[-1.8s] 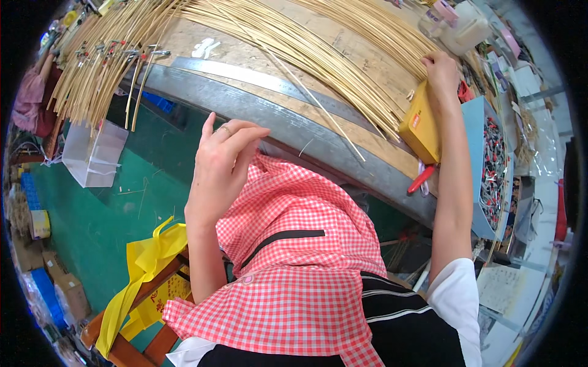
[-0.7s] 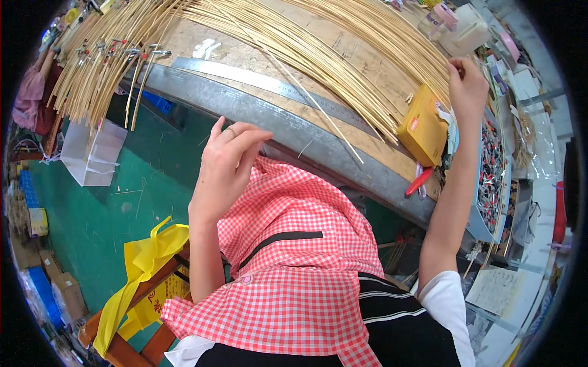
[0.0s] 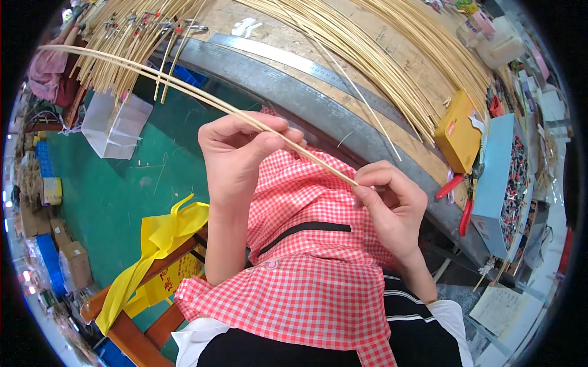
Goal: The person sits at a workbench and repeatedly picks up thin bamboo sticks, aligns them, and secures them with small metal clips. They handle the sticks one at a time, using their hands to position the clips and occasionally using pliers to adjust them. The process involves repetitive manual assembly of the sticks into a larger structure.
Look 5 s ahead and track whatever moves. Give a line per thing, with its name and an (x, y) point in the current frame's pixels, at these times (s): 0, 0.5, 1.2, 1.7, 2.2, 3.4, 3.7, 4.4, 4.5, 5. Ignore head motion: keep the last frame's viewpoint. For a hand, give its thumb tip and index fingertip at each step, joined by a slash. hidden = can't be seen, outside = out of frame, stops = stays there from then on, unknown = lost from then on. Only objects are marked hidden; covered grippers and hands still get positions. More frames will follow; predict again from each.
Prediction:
small bundle of thin bamboo sticks: (210, 99) (218, 100) (277, 145) (249, 123) (253, 115) (237, 107) (232, 101) (494, 75) (506, 81) (462, 65)
single thin bamboo stick: (342, 71) (342, 71) (342, 71) (336, 55) (411, 78) hidden hidden hidden hidden hidden
left hand: (281, 137)/(280, 122) (281, 128)/(281, 115) (254, 129)/(256, 119) (264, 130)/(265, 118) (278, 124)/(281, 116) (274, 124)/(277, 111) (297, 136)/(299, 121) (409, 137)/(416, 114) (416, 119)/(423, 100) (383, 122)/(389, 111)
right hand: (357, 189)/(361, 186) (372, 186)/(368, 164) (452, 162)/(455, 151) (385, 128)/(384, 115) (452, 177)/(450, 181) (390, 197)/(392, 189) (354, 191)/(356, 178) (457, 97)/(451, 81) (469, 91)/(464, 75) (406, 110)/(408, 100)

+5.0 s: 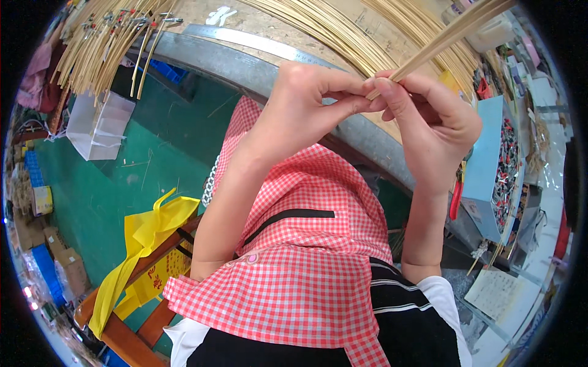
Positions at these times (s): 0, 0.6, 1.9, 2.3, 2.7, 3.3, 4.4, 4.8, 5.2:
small bundle of thin bamboo sticks: (446, 39) (399, 51) (416, 48) (431, 69) (440, 86) (446, 98) (450, 110) (433, 118) (395, 133)
metal clip with red tips: hidden hidden hidden (431, 119) (391, 129) (388, 130) (365, 153) hidden hidden
left hand: (362, 101)/(368, 89) (313, 111)/(318, 110) (313, 123)/(317, 124) (316, 129)/(322, 125) (318, 135)/(327, 130) (323, 139)/(332, 133) (314, 148)/(320, 147) (316, 151)/(326, 116) (326, 155)/(336, 139)
right hand: (385, 85)/(387, 75) (500, 110)/(499, 98) (531, 169)/(531, 164) (438, 115)/(422, 112) (394, 131)/(379, 126) (386, 134)/(380, 114) (439, 116)/(428, 103) (319, 148)/(310, 139) (313, 164)/(310, 154)

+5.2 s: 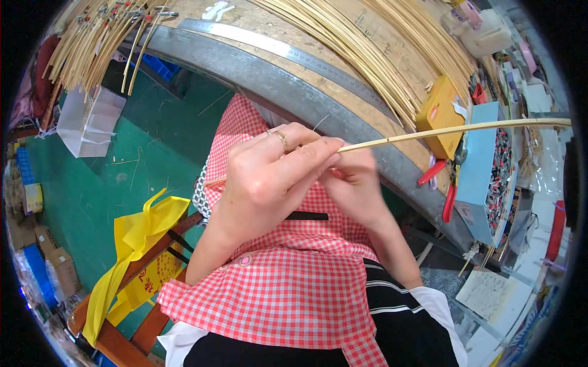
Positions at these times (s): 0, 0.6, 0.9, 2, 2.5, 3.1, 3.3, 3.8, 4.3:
small bundle of thin bamboo sticks: (395, 139) (386, 146) (385, 166) (426, 123) (416, 124) (378, 130) (364, 124) (361, 132) (361, 135)
metal clip with red tips: hidden hidden hidden hidden hidden (426, 144) (382, 133) (338, 157) (348, 152)
left hand: (324, 160)/(335, 144) (311, 153)/(322, 136) (329, 170)/(338, 161) (313, 147)/(310, 141) (309, 144)/(310, 141) (312, 143)/(318, 137) (309, 136)/(314, 130) (318, 142)/(321, 134) (320, 143)/(324, 134)
right hand: (309, 168)/(306, 157) (423, 144)/(420, 135) (377, 167)/(379, 160) (485, 187)/(487, 182) (504, 183)/(503, 184) (432, 143)/(427, 130) (392, 138)/(385, 115) (337, 169)/(330, 142) (344, 161)/(337, 147)

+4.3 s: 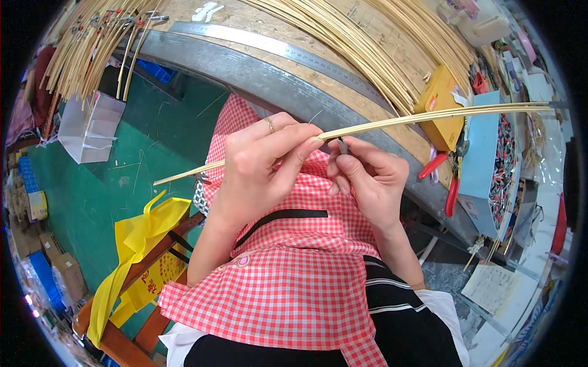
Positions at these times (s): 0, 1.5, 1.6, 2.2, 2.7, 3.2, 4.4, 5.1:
small bundle of thin bamboo sticks: (354, 129) (351, 160) (351, 159) (342, 154) (370, 190) (368, 162) (328, 145) (334, 162)
metal clip with red tips: (199, 179) hidden hidden (180, 190) hidden hidden hidden hidden
metal clip with red tips: hidden hidden hidden hidden hidden hidden (355, 153) (356, 174)
left hand: (311, 139)/(315, 130) (325, 169)/(333, 154) (325, 167)/(333, 153) (320, 162)/(322, 149) (316, 187)/(322, 179) (310, 168)/(315, 162) (315, 149)/(320, 141) (328, 165)/(331, 157)
right hand: (339, 157)/(332, 142) (300, 173)/(291, 163) (299, 173)/(290, 163) (392, 148)/(389, 140) (351, 202)/(356, 183) (500, 159)/(503, 154) (354, 164)/(353, 144) (374, 165)/(371, 139)

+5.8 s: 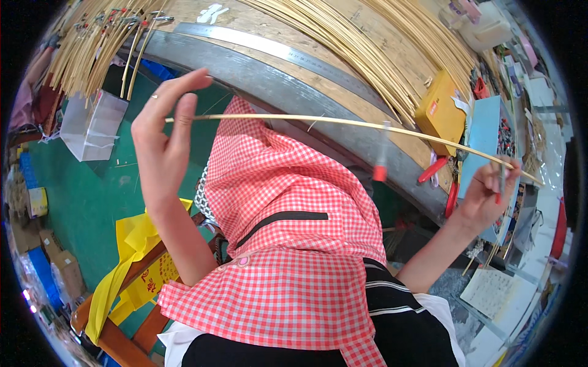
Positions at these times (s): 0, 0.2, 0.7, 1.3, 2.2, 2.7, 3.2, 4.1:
small bundle of thin bamboo sticks: (354, 123) (353, 121) (126, 58) (82, 31) hidden hidden hidden hidden
metal clip with red tips: hidden (191, 138) (127, 72) hidden hidden hidden hidden hidden
metal clip with red tips: (382, 156) (437, 167) hidden hidden hidden hidden hidden hidden
metal clip with red tips: (501, 183) (519, 192) hidden hidden hidden hidden hidden hidden
left hand: (193, 94)/(205, 76) (170, 98)/(177, 82) (105, 93)/(107, 88) (77, 49)/(76, 40) (190, 81)/(198, 72) (200, 86)/(207, 77) unknown
right hand: (518, 174)/(512, 164) (531, 186)/(527, 179) (515, 163)/(511, 144) (519, 170)/(518, 158) (478, 195)/(495, 173) (478, 193)/(494, 169) (476, 195)/(492, 170) (478, 194)/(491, 173)

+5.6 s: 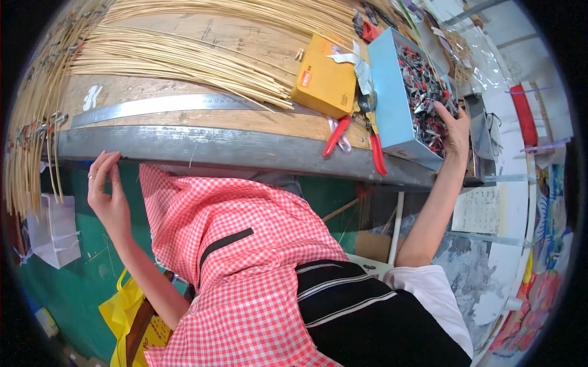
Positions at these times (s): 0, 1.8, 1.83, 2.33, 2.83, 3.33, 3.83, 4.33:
handful of metal clips with red and black tips: (439, 121) (272, 44) stops
pair of thin bamboo sticks: hidden hidden hidden hidden hidden (212, 11) (162, 77) (95, 173)
right hand: (435, 103)/(439, 101) (307, 19)/(309, 16) (308, 19)/(310, 18) (304, 18)/(310, 18) (304, 19)/(307, 19) (295, 30)/(300, 30) (274, 124)/(272, 119) (220, 182)/(210, 172)

